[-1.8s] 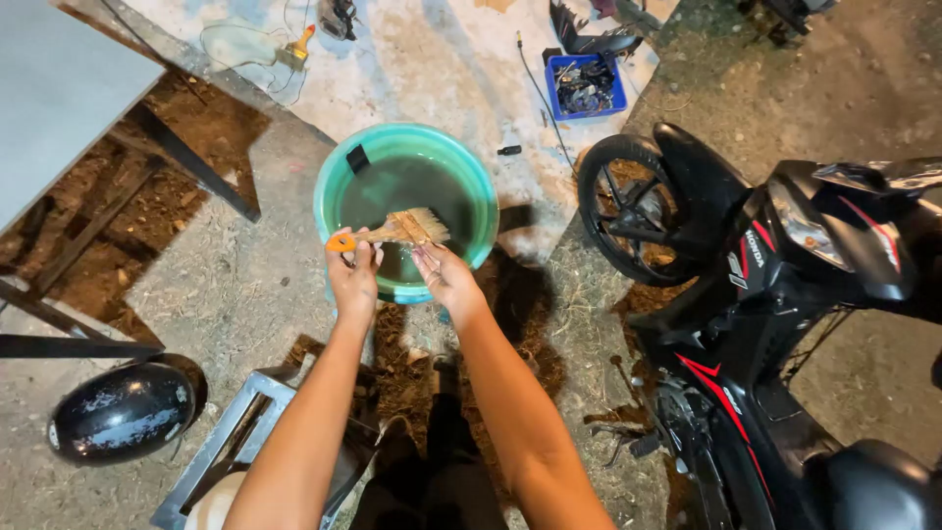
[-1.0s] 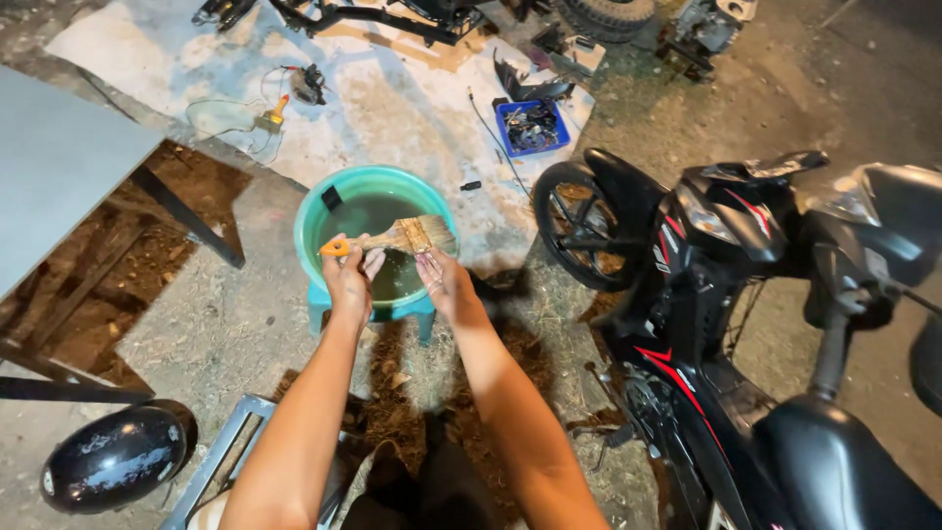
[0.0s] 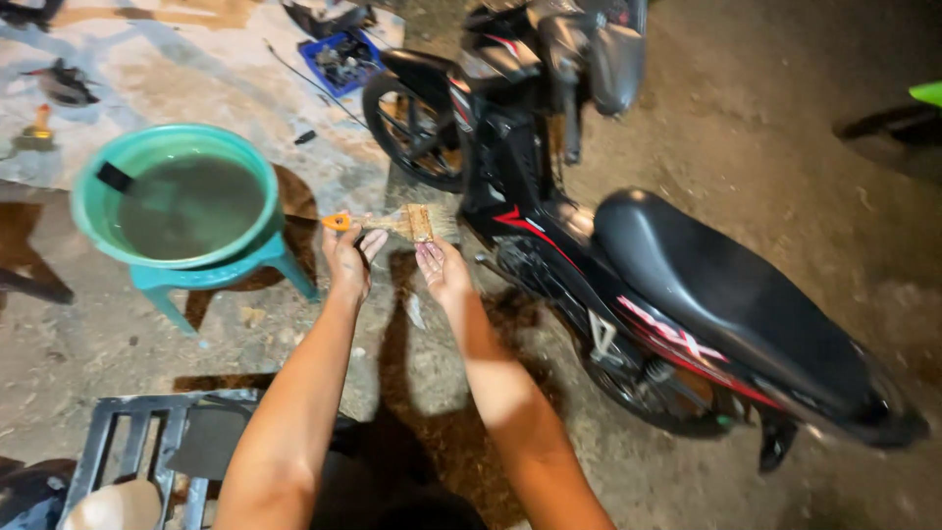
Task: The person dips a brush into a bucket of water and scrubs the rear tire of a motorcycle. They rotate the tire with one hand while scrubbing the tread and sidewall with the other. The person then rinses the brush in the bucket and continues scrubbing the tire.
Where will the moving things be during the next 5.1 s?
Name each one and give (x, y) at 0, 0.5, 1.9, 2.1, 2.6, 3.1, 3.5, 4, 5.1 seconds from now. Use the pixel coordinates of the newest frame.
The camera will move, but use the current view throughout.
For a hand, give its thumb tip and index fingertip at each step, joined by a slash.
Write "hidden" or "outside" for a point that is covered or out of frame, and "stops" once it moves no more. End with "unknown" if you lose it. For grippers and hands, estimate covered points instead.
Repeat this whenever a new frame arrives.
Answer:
paintbrush with orange-tipped wooden handle: (393, 222) (531, 261) (682, 349) (687, 346) (702, 374) (712, 392) (700, 380) (661, 371) (612, 345)
left hand: (356, 224)/(346, 212) (501, 250)/(497, 235) (678, 331)/(682, 319) (679, 326)/(683, 314) (697, 360)/(696, 348) (710, 390)/(705, 373) (694, 378)/(690, 362) (651, 373)/(650, 357) (620, 352)/(612, 346)
right hand: (438, 236)/(430, 237) (562, 292)/(554, 288) (688, 393)/(679, 389) (698, 388)/(687, 383) (711, 408)/(703, 406) (729, 412)/(716, 409) (718, 402)/(707, 401) (680, 389)/(670, 388) (635, 352)/(632, 347)

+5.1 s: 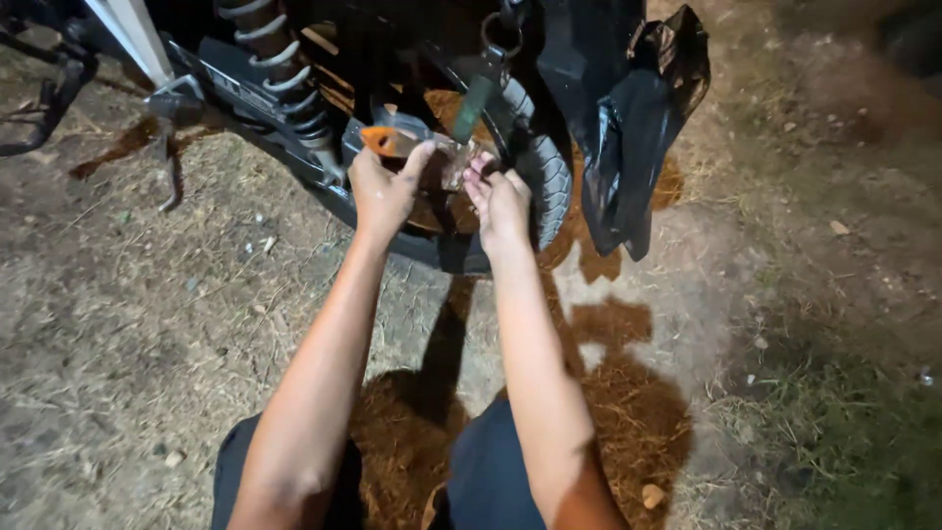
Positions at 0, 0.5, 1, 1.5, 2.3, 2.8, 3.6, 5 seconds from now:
paintbrush with orange-tipped wooden handle: (425, 152) (437, 142) (436, 126) (449, 130) (399, 115) (400, 113) (379, 105) (445, 126)
black motorcycle rear wheel: (412, 147) (425, 170) (430, 166) (425, 156) (430, 172) (432, 177) (430, 173) (448, 167)
left hand: (428, 145)/(411, 142) (441, 133)/(423, 131) (444, 120)/(433, 114) (458, 149)/(451, 119) (413, 108)/(398, 103) (412, 93)/(405, 103) (385, 80)/(376, 89) (440, 142)/(454, 117)
right hand: (488, 163)/(481, 157) (506, 187)/(551, 165) (515, 205)/(556, 189) (505, 221)/(552, 224) (523, 207)/(563, 181) (523, 192)/(569, 160) (534, 195)/(596, 170) (537, 192)/(593, 165)

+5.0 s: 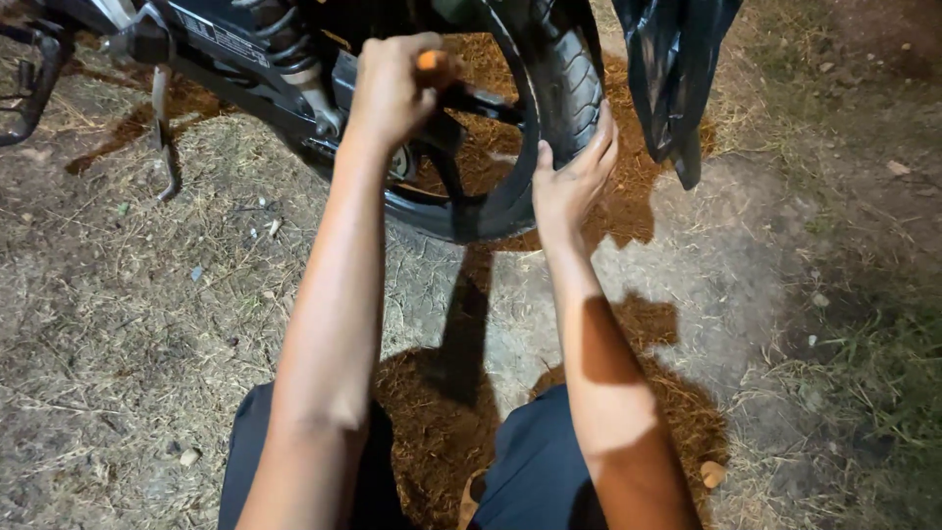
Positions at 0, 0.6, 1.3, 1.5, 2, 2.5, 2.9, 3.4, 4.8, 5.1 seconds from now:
paintbrush with orange-tipped wooden handle: (433, 65) (476, 63) (373, 54) (359, 48) (342, 38) (350, 58) (358, 43) (389, 75) (404, 55) (404, 74)
black motorcycle rear wheel: (439, 103) (442, 113) (430, 113) (429, 113) (424, 119) (422, 115) (431, 108) (440, 115) (451, 124) (452, 119)
left hand: (427, 85)/(442, 51) (491, 77)/(480, 63) (395, 41)/(350, 24) (381, 35)/(339, 32) (366, 12)/(340, 18) (354, 38)/(340, 24) (381, 30)/outside (396, 108)/(418, 62) (410, 78)/(423, 66) (409, 96)/(427, 83)
right hand: (544, 147)/(609, 102) (543, 144)/(602, 103) (539, 175)/(620, 137) (557, 148)/(620, 110) (536, 151)/(582, 88) (553, 99)/(606, 45) (554, 78)/(595, 26) (547, 70)/(588, 5) (549, 83)/(577, 30) (554, 84)/(582, 30)

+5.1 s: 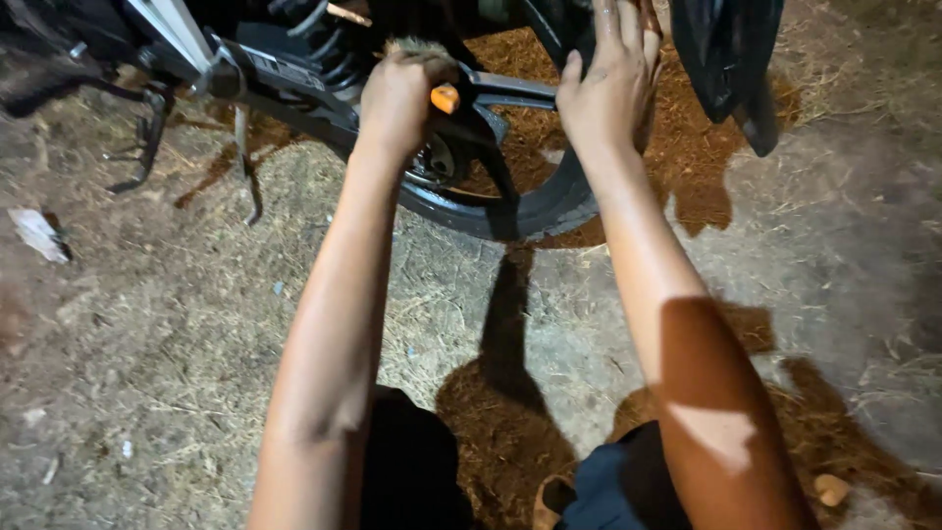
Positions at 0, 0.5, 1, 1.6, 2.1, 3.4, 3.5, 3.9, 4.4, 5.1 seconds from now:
paintbrush with orange-tipped wooden handle: (430, 69) (438, 61) (433, 74) (426, 60) (478, 74) (418, 19) (418, 20) (391, 6) (399, 11) (386, 62)
black motorcycle rear wheel: (478, 106) (490, 104) (484, 107) (472, 100) (467, 99) (468, 89) (466, 90) (472, 91) (459, 88) (456, 85)
left hand: (436, 90)/(452, 75) (441, 81)/(455, 63) (434, 87)/(452, 62) (436, 78)/(446, 66) (482, 91)/(501, 58) (428, 33)/outside (427, 30)/outside (401, 12)/outside (403, 33)/outside (398, 65)/(388, 56)
right hand: (577, 54)/outside (588, 68)/outside (586, 67)/(599, 7) (579, 62)/outside (579, 65)/outside (580, 81)/(642, 27) (574, 79)/(636, 27) (593, 19)/outside (570, 46)/outside (585, 111)/(605, 39)

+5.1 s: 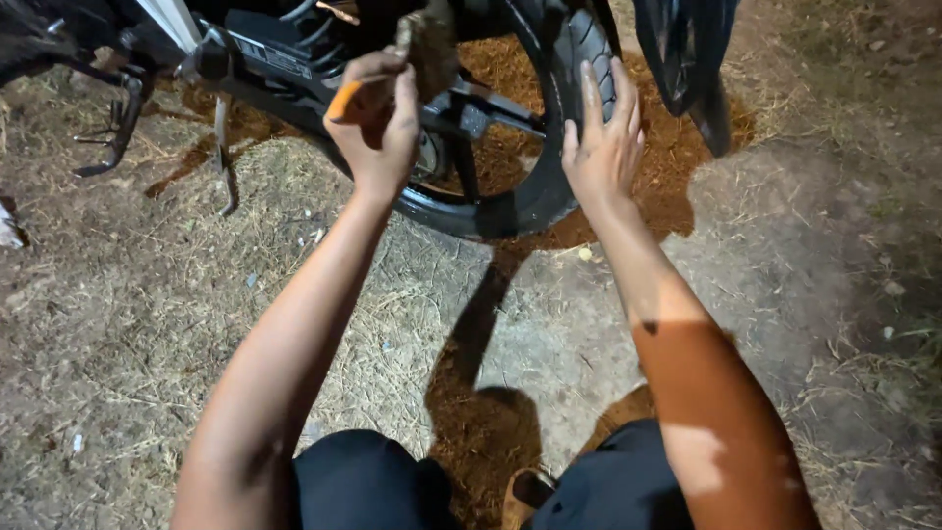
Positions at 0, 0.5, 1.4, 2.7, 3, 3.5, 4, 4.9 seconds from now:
paintbrush with orange-tipped wooden handle: (395, 71) (484, 214) (454, 199) (483, 206) (480, 220) (480, 193) (477, 211) (466, 199)
black motorcycle rear wheel: (453, 97) (447, 107) (447, 119) (454, 118) (458, 113) (464, 118) stops
left hand: (405, 74)/(397, 66) (473, 241)/(484, 216) (442, 228)/(458, 190) (478, 224)/(488, 210) (468, 241)/(484, 233) (478, 207)/(486, 190) (473, 234)/(487, 218) (465, 222)/(474, 198)
right hand: (570, 125)/(589, 61) (555, 180)/(620, 152) (538, 226)/(580, 210) (536, 213)/(570, 206) (537, 209)/(556, 207) (535, 211)/(551, 211) (539, 195)/(596, 190) (549, 192)/(597, 183)

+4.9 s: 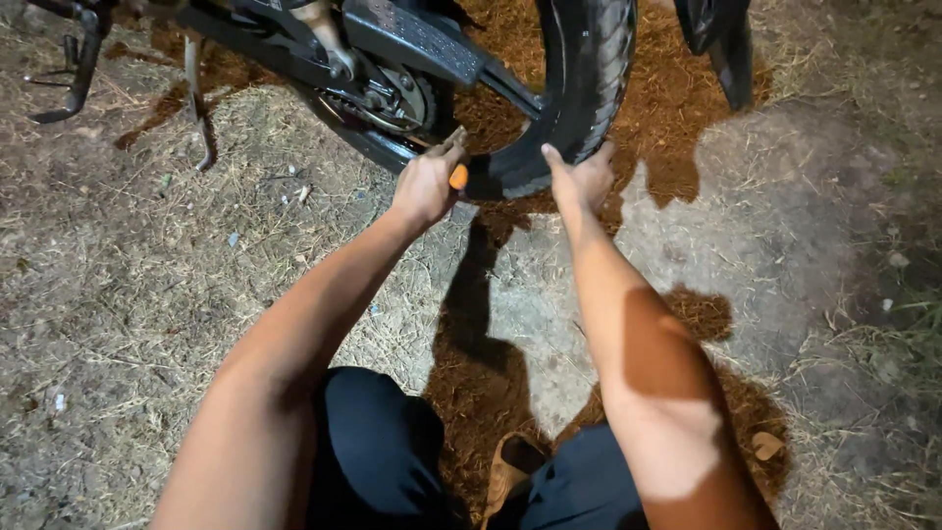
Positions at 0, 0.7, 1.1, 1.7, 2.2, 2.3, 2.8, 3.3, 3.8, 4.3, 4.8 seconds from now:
paintbrush with orange-tipped wooden handle: (455, 155) (448, 160) (462, 152) (465, 171) (459, 150) (455, 154) (440, 158) stops
left hand: (453, 180)/(463, 153) (446, 182)/(460, 162) (458, 177)/(471, 160) (451, 193)/(463, 185) (453, 163)/(459, 151) (452, 168)/(454, 157) (442, 174)/(449, 153) (443, 183)/(458, 160) (436, 182)/(452, 159) stops
right hand: (546, 148)/(600, 139) (536, 169)/(562, 170) (533, 155)/(569, 158) (534, 161)/(572, 168) (533, 163)/(566, 156) (526, 175)/(566, 171) (553, 131)/(605, 127) (540, 133)/(601, 129) (528, 168)/(558, 167) (555, 129)/(607, 121) (540, 140)/(598, 139)

